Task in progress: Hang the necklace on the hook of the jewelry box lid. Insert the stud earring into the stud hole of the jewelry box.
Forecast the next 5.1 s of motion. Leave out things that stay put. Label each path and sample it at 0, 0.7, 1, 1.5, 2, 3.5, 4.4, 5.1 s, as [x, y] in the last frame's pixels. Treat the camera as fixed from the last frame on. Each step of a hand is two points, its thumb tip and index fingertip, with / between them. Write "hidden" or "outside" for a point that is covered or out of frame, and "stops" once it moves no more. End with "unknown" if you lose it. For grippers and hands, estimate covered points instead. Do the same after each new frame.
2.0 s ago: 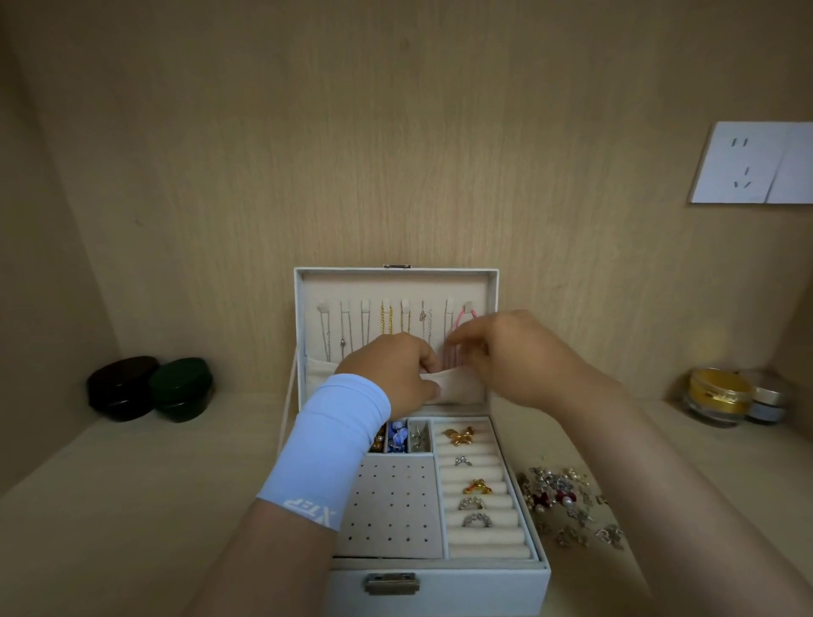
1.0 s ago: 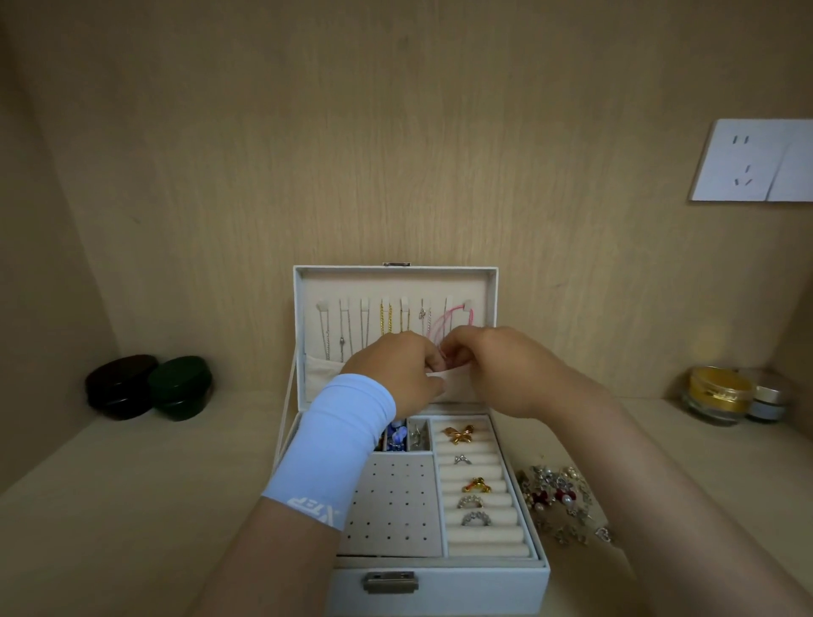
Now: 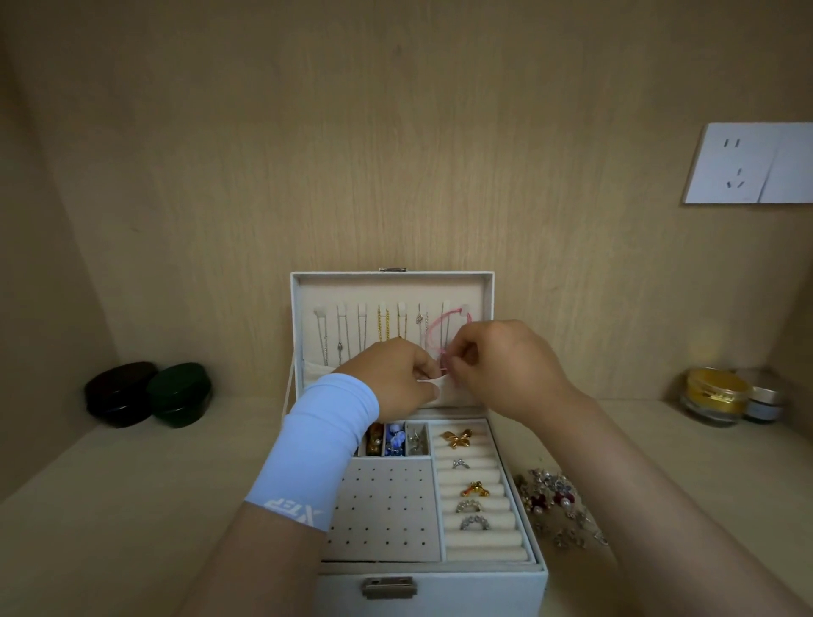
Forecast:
pearl stud earring: hidden hidden hidden hidden hidden hidden [570, 409] [554, 420]
left hand: [437, 386]/[443, 370] [432, 385]/[442, 374] [431, 379]/[443, 371] [431, 379]/[440, 359] [440, 383]/[446, 352] [505, 421]/[500, 389] [568, 423]/[575, 411] [550, 426]/[546, 430]
right hand: [451, 352]/[449, 355] [444, 350]/[441, 358] [448, 335]/[460, 355] [456, 367]/[442, 362] [463, 354]/[453, 341] [569, 415]/[549, 389] [573, 410]/[578, 420] [557, 416]/[553, 438]

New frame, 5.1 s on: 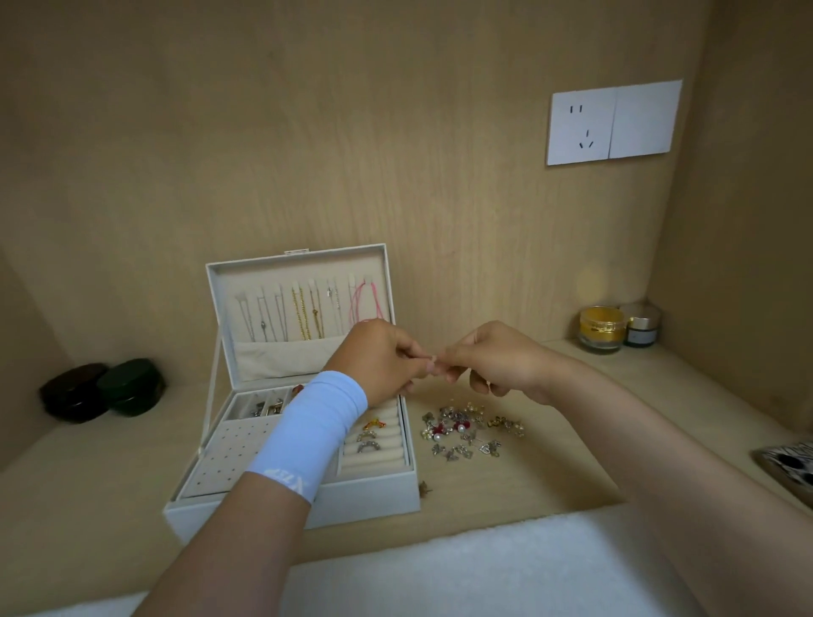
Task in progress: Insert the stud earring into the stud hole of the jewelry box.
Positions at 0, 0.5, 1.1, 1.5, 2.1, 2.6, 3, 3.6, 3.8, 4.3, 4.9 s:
pearl stud earring: [434, 360] hidden hidden hidden [445, 367] [435, 369] [392, 361] [346, 369] [329, 372] [284, 379] [303, 425]
silver pearl stud earring: hidden hidden hidden hidden hidden [445, 409] [446, 405] [371, 389] [301, 420] [279, 436] [279, 436]
left hand: [431, 365]/[429, 368] [406, 380]/[418, 378] [421, 362]/[430, 366] [427, 364]/[434, 365] [443, 367]/[449, 367] [435, 367]/[445, 367] [387, 360]/[394, 364] [306, 413]/[317, 410] [282, 413]/[288, 408] [278, 376]/[282, 399] [286, 386]/[296, 391]
right hand: [436, 356]/[436, 375] [419, 498]/[418, 479] [464, 428]/[460, 427] [464, 427]/[451, 421] [470, 399]/[461, 391] [450, 406]/[444, 407] [456, 396]/[452, 400] [377, 381]/[384, 392] [306, 411]/[315, 418] [281, 381]/[262, 372] [307, 413]/[307, 407]

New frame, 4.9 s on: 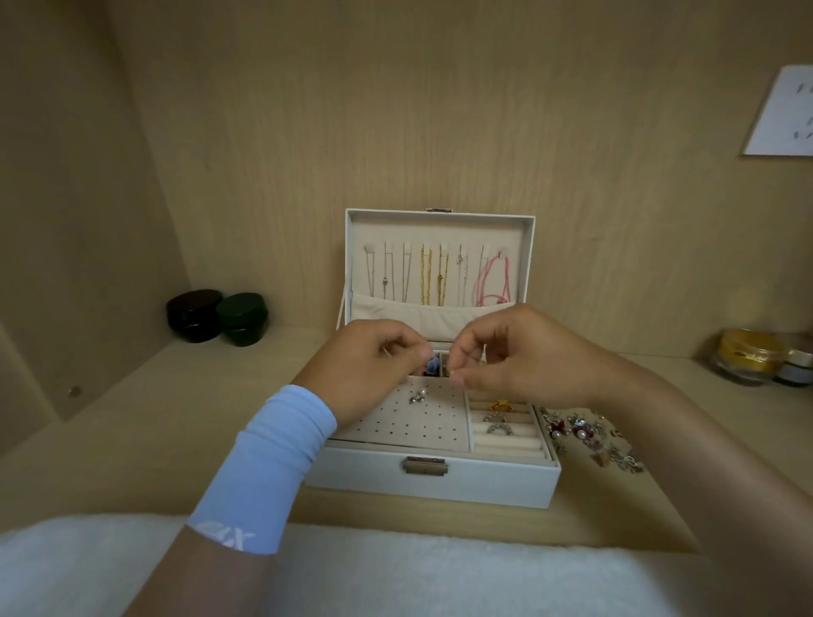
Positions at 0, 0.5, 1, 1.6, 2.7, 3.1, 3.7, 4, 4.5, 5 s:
pearl stud earring: [439, 391] [450, 435] stops
silver pearl stud earring: [418, 397] [421, 394] hidden hidden [350, 322] [349, 338] [340, 366] [339, 378] [344, 377] [350, 376]
left hand: [425, 347]/[432, 355] [427, 394]/[432, 385] [431, 390]/[436, 383] [402, 384]/[402, 383] [351, 319]/[360, 320] [347, 344]/[352, 341] [336, 365]/[343, 346] [333, 358]/[344, 340] [393, 323]/[399, 315] [582, 391]/[588, 401]
right hand: [449, 381]/[452, 374] [451, 433]/[449, 430] [455, 377]/[453, 386] [439, 373]/[427, 375] [357, 309]/[355, 314] [356, 341]/[346, 335] [353, 363]/[339, 368] [342, 373]/[336, 376] [444, 307]/[437, 312] [599, 412]/[592, 411]

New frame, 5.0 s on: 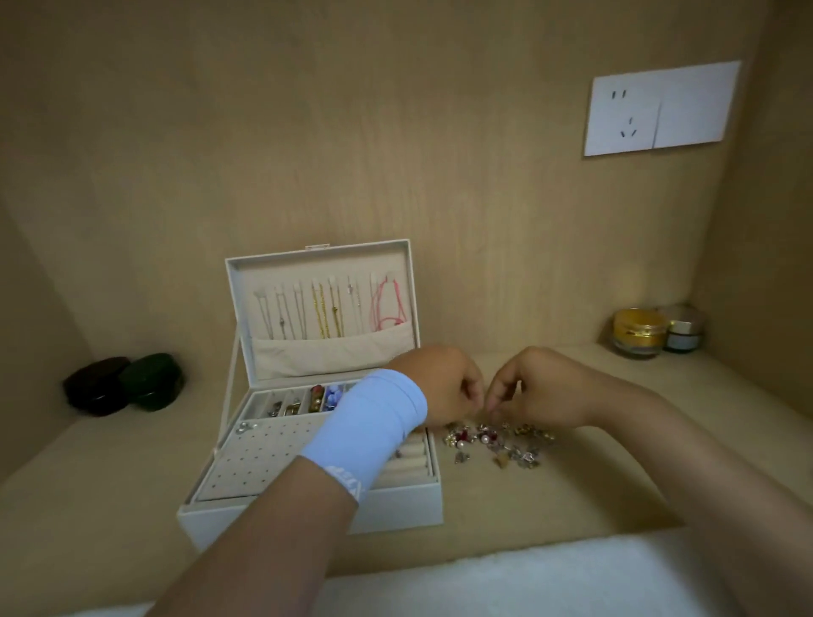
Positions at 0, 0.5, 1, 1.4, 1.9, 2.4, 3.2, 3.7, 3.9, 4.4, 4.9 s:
red bow pearl earring: [461, 436] [470, 429] [471, 421] [472, 414] [453, 372] [403, 400] [312, 450] stops
red bow pearl earring: [486, 436] [485, 437] [485, 430] [484, 425] hidden hidden [275, 376] [249, 376] [250, 402] [223, 442] [225, 443]
left hand: [471, 400]/[480, 408] [465, 422]/[468, 419] [470, 432]/[461, 418] [470, 407]/[470, 407] [448, 373]/[465, 373] [362, 428]/[361, 423] [275, 385]/[270, 373] [257, 384]/[248, 371] [240, 398]/[242, 392] [221, 416]/[228, 402] [216, 420]/[222, 403]
right hand: [495, 416]/[485, 417] [489, 434]/[474, 430] [497, 444]/[489, 434] [487, 417]/[488, 422] [481, 403]/[479, 419] [449, 373]/[442, 394] [284, 386]/[277, 375] [258, 379]/[251, 377] [256, 405]/[248, 401] [227, 449]/[220, 441] [230, 448]/[219, 444]

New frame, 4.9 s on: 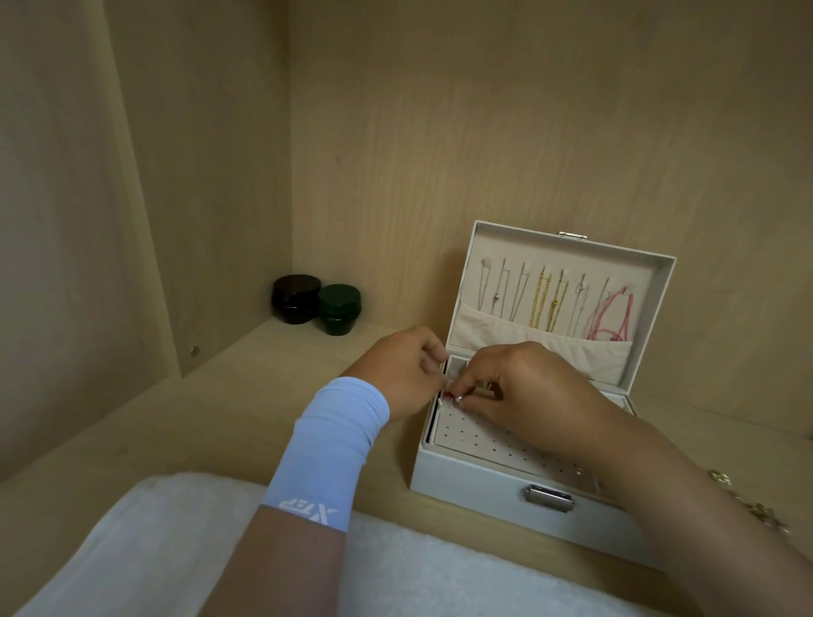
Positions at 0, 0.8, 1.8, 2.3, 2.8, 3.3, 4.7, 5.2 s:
red bow pearl earring: [546, 439] [546, 439] [546, 439] [546, 439] [546, 439] [546, 439] [460, 400] [459, 404]
left hand: [441, 371]/[450, 357] [455, 395]/[462, 394] [452, 398]/[461, 392] [440, 388]/[453, 390] [438, 386]/[452, 389] [468, 390]/[470, 389] [459, 405]/[462, 398] [457, 404]/[462, 399]
right hand: [454, 403]/[445, 395] [461, 399]/[448, 396] [454, 405]/[448, 401] [451, 403]/[446, 398] [447, 407]/[440, 408] [487, 378]/[476, 381] [465, 403]/[464, 399] [466, 399]/[472, 410]

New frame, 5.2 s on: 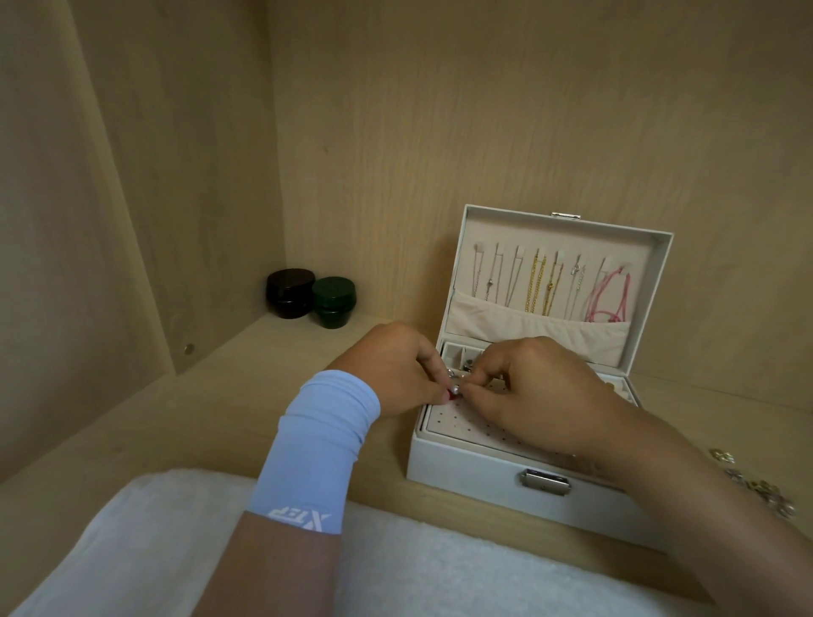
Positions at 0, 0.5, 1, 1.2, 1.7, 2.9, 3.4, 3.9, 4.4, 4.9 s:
gold pearl earring: hidden hidden hidden hidden hidden [706, 365] [678, 364] [546, 395] [526, 409] [526, 409]
small silver stud earring: hidden hidden hidden hidden hidden hidden hidden hidden [517, 353] [480, 338]
left hand: [452, 392]/[457, 387] [451, 391]/[458, 379] [448, 380]/[460, 383] [468, 364]/[478, 366] [717, 383]/[727, 386] [702, 373]/[695, 366] [659, 357]/[674, 360] [549, 410]/[556, 399] [507, 359]/[517, 354] [469, 342]/[482, 351]
right hand: [460, 386]/[466, 397] [454, 396]/[449, 389] [463, 388]/[453, 392] [527, 341]/[518, 346] [749, 417]/[734, 412] [689, 416]/[680, 413] [676, 404]/[679, 416] [589, 367]/[589, 361] [523, 361]/[520, 347] [479, 349]/[475, 334]

